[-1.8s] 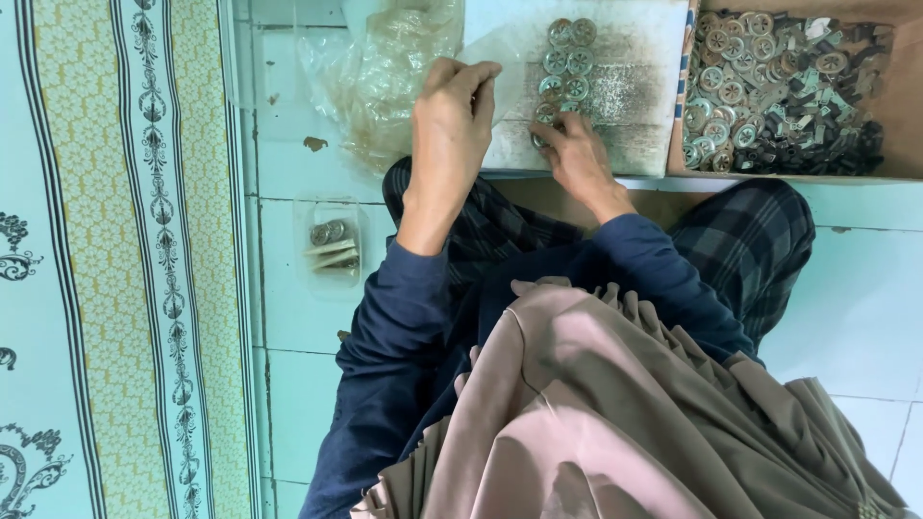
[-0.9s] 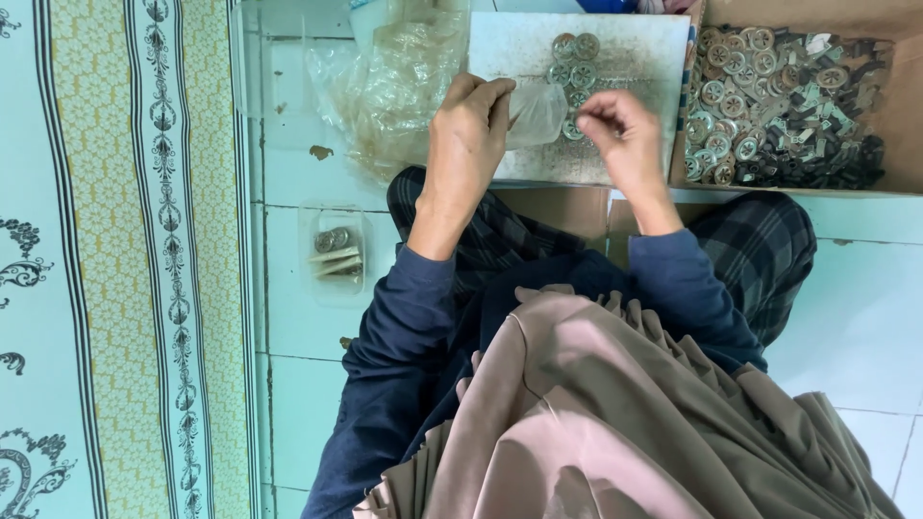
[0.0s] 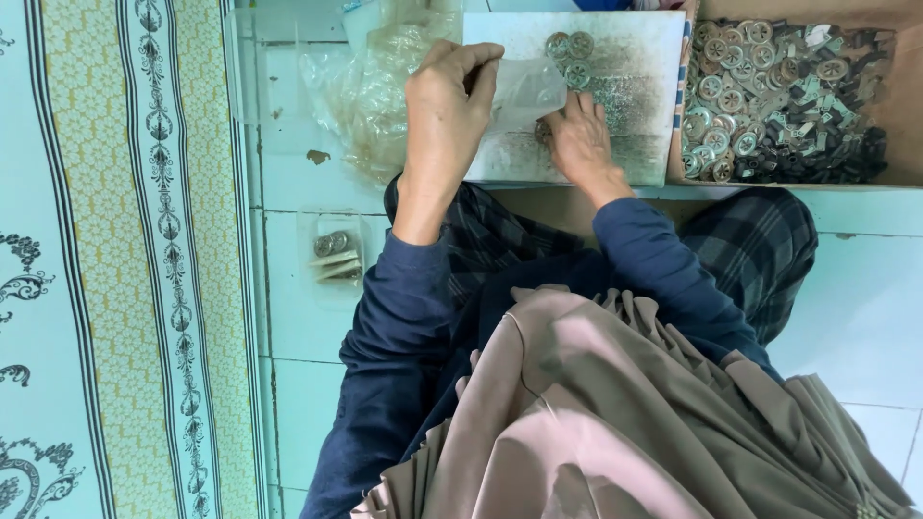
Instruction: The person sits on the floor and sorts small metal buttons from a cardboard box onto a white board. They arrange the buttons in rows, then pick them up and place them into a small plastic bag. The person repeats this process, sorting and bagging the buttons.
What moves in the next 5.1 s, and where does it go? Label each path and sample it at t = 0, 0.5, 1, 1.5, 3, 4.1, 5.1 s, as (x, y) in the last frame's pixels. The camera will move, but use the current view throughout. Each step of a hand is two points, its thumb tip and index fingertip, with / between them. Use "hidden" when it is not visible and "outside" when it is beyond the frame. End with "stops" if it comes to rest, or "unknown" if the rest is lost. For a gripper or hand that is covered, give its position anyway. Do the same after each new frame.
small clear plastic bag: (528, 91) (540, 96) (538, 108) (530, 99) (536, 104) (541, 107) (533, 104)
round metal button: (544, 130) (586, 89) hidden hidden hidden hidden hidden
left hand: (489, 66)/(498, 49) (506, 79)/(515, 69) (513, 79)/(519, 71) (502, 79)/(508, 70) (511, 74)/(516, 71) (512, 76)/(516, 69) (512, 66)/(518, 53)
right hand: (556, 141)/(548, 112) (597, 88)/(608, 84) (567, 125)/(583, 114) (589, 129)/(598, 120) (576, 76)/(578, 68) (554, 115)/(554, 97) (606, 50)/(610, 41)

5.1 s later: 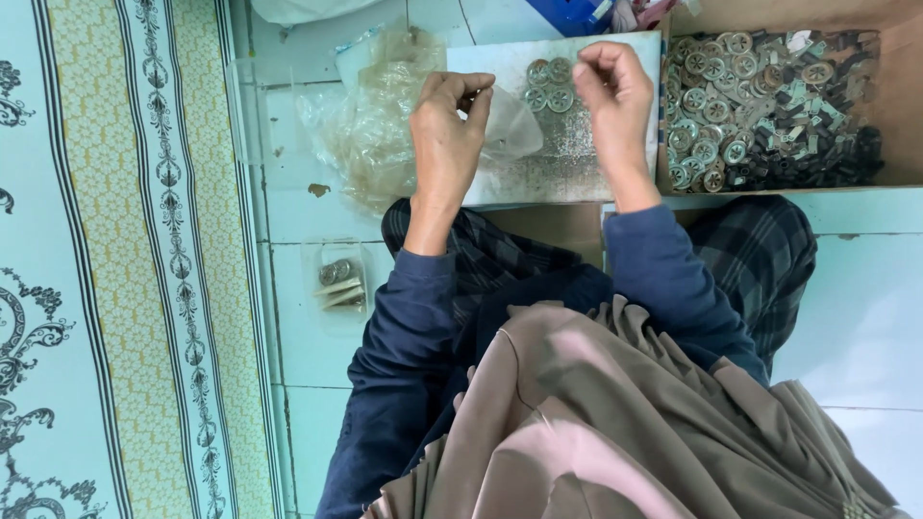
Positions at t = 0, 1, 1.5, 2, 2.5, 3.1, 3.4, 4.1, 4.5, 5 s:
round metal button: (560, 98) (538, 96) hidden hidden hidden hidden hidden hidden hidden hidden
round metal button: (560, 69) (560, 69) (556, 75) (570, 89) hidden hidden hidden hidden hidden hidden
round metal button: (538, 72) (538, 72) (538, 72) (538, 72) (538, 72) (538, 72) (538, 72) (538, 72) (542, 82) (540, 94)
left hand: (485, 93)/(490, 81) (476, 108)/(505, 79) (465, 108)/(489, 81) (472, 119)/(493, 90) (473, 109)/(498, 73) (467, 116)/(488, 77) (470, 119)/(492, 88) (460, 112)/(484, 73) (473, 111)/(493, 71) (498, 110)/(519, 74)
right hand: (578, 70)/(581, 62) (554, 97)/(564, 86) (559, 67)/(562, 47) (577, 94)/(581, 81) (558, 75)/(557, 67) (534, 109)/(550, 96) (561, 98)/(566, 88) (555, 65)/(553, 54) (545, 85)/(553, 70) (551, 98)/(556, 85)

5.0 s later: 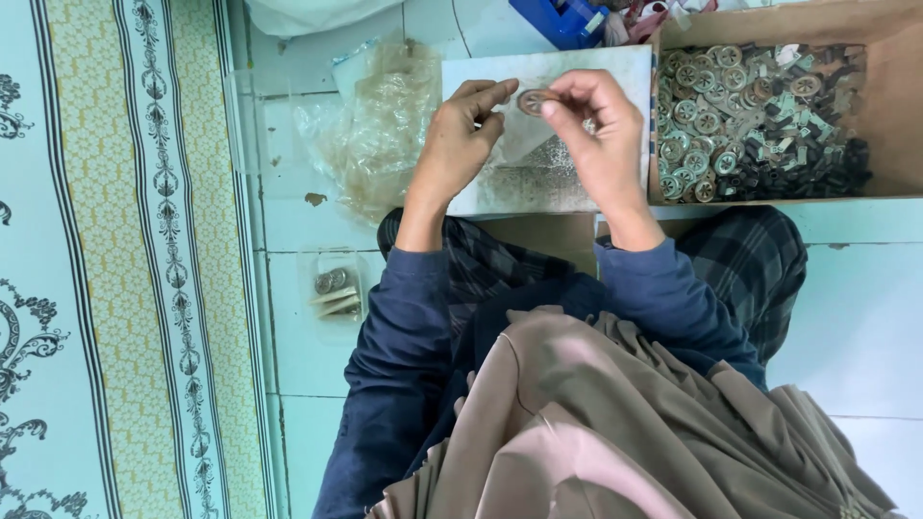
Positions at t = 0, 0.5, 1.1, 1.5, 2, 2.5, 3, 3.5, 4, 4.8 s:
small clear plastic bag: (521, 133) (528, 176) (530, 149) (536, 195) (545, 182) (533, 155) (539, 207) (541, 203) (529, 206) (520, 211)
left hand: (495, 117)/(516, 81) (522, 162)/(554, 136) (469, 125)/(480, 91) (499, 199)/(517, 165) (524, 171)/(538, 145) (520, 140)/(531, 127) (511, 217)/(533, 188) (509, 214)/(526, 192) (491, 210)/(511, 190) (490, 198)/(509, 178)
right hand: (546, 105)/(552, 93) (519, 196)/(520, 170) (548, 143)/(547, 137) (558, 223)/(549, 214) (577, 194)/(568, 179) (566, 138)/(561, 142) (578, 177)/(558, 154) (544, 180)/(528, 160) (518, 168)/(522, 149) (524, 176)/(513, 142)

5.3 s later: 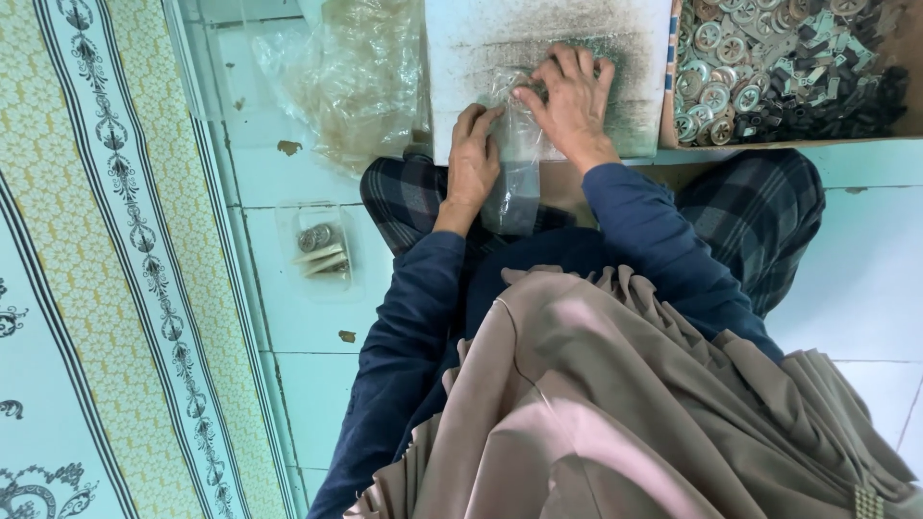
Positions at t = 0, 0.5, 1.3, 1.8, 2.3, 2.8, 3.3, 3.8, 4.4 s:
small clear plastic bag: (513, 150) (521, 146) (540, 131) (538, 129) (537, 117) (535, 128) (539, 136) (537, 133) (531, 133)
left hand: (486, 138)/(499, 106) (494, 146)/(510, 110) (513, 121)/(527, 91) (500, 139)/(527, 108) (507, 166)/(540, 141) (514, 169)/(539, 150) (514, 179)/(527, 156) (516, 174)/(522, 161) (515, 169)/(522, 156)
right hand: (516, 91)/(537, 78) (564, 116)/(565, 93) (541, 118)/(534, 91) (578, 151)/(554, 132) (572, 166)/(548, 149) (561, 180)/(548, 152) (574, 167)/(553, 153) (593, 173)/(584, 146) (520, 212)/(518, 209)

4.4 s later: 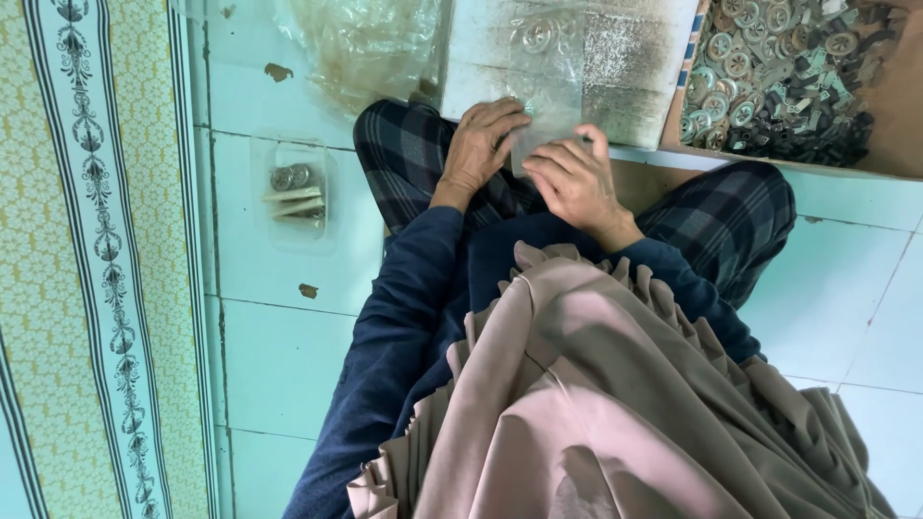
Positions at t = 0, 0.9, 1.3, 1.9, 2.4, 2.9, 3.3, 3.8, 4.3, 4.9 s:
small clear plastic bag: (547, 89) (548, 73) (547, 63) (550, 60) (546, 62) (543, 63) (547, 65) (547, 73) stops
left hand: (520, 130)/(529, 117) (512, 111)/(511, 97) (541, 138)/(562, 80) (549, 140)/(554, 81) (524, 122)/(546, 100) (526, 126)/(541, 101) (531, 124)/(534, 101) (525, 120)/(526, 112) (518, 101)/(513, 102) (517, 99)/(507, 87)
right hand: (525, 167)/(523, 164) (573, 99)/(587, 65) (565, 97)/(568, 66) (563, 96)/(569, 64) (568, 96)/(572, 65) (563, 103)/(566, 76) (565, 113)/(569, 100) (576, 112)/(577, 111) (570, 88)/(574, 96) (569, 84)/(583, 87)

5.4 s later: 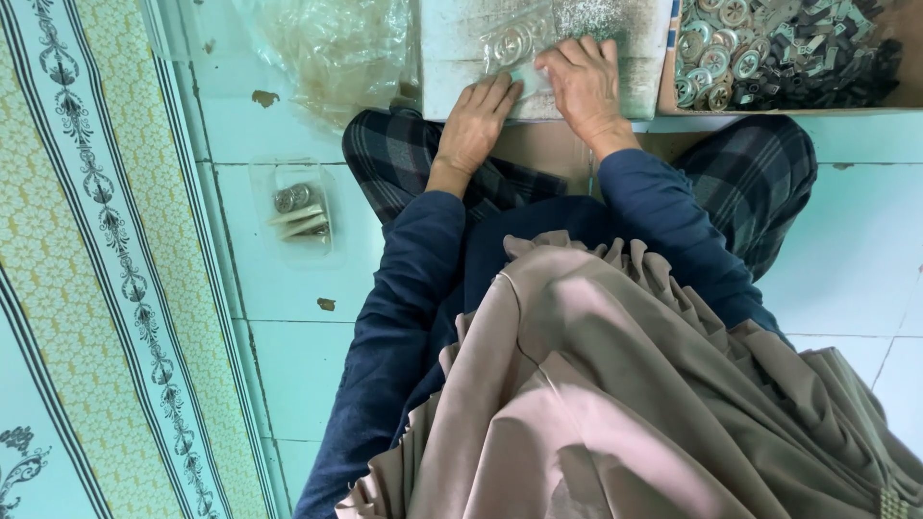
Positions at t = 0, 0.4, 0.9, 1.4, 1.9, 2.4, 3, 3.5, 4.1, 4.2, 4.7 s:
small clear plastic bag: (516, 58) (517, 56) (520, 55) (523, 51) (523, 52) (521, 48) (520, 48) (523, 44) (523, 38) stops
left hand: (501, 104)/(518, 81) (519, 98)/(515, 93) (509, 96)/(501, 92) (503, 83)/(483, 86) (495, 85)/(499, 84) (498, 87)/(491, 81) (492, 81)/(481, 71) (517, 98)/(521, 66) (525, 99)/(537, 59) stops
right hand: (549, 62)/(539, 66) (538, 98)/(545, 79) (549, 77)/(553, 72) (553, 67)/(567, 68) (558, 70)/(558, 64) (555, 69)/(560, 61) (549, 55)/(564, 56) (551, 55)/(565, 50) (564, 21)/(567, 18) outside outside

